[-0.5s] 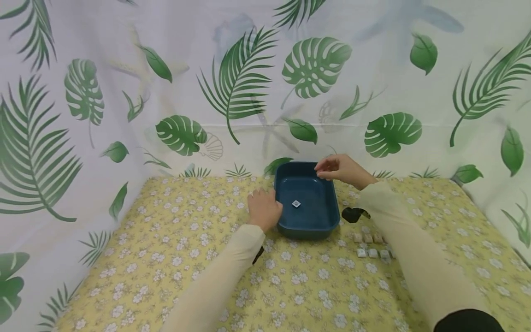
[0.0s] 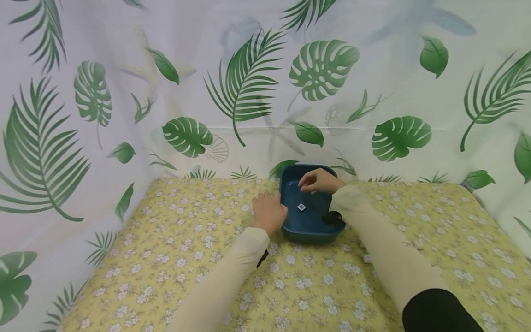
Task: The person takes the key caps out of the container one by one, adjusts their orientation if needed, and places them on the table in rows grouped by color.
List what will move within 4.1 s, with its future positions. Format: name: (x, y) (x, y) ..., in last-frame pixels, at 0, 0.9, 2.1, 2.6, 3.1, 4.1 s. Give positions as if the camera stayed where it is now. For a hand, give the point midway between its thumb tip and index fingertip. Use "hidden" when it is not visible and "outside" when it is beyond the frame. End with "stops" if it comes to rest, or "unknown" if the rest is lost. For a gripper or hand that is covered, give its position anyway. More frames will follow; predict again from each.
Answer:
white key cap: (301, 207) (301, 207) (306, 184) (329, 183) (352, 194) (391, 211)
right hand: (306, 187) (306, 204) (309, 184) (329, 182) (350, 192) (388, 208)

